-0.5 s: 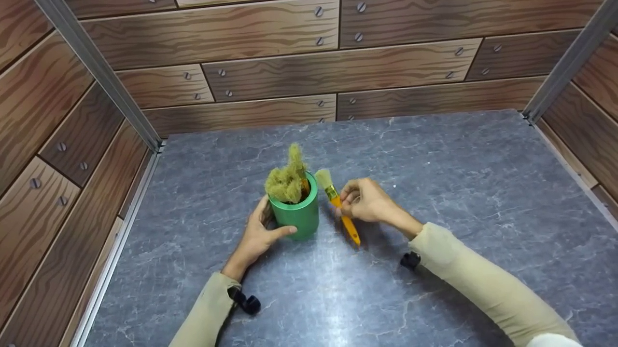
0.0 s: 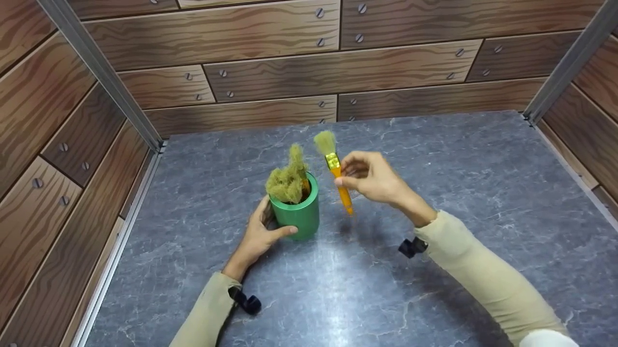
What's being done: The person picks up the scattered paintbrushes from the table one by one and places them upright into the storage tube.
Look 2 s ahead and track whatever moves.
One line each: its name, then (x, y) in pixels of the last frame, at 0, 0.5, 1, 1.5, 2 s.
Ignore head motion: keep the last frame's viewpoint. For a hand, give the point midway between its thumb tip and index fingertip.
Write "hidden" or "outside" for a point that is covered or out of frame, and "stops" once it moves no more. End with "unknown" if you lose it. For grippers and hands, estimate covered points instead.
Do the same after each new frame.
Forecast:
orange-handled paintbrush: (336, 172) (320, 158) (310, 160) hidden hidden
right hand: (345, 184) (326, 170) (316, 171) (315, 178) (309, 170)

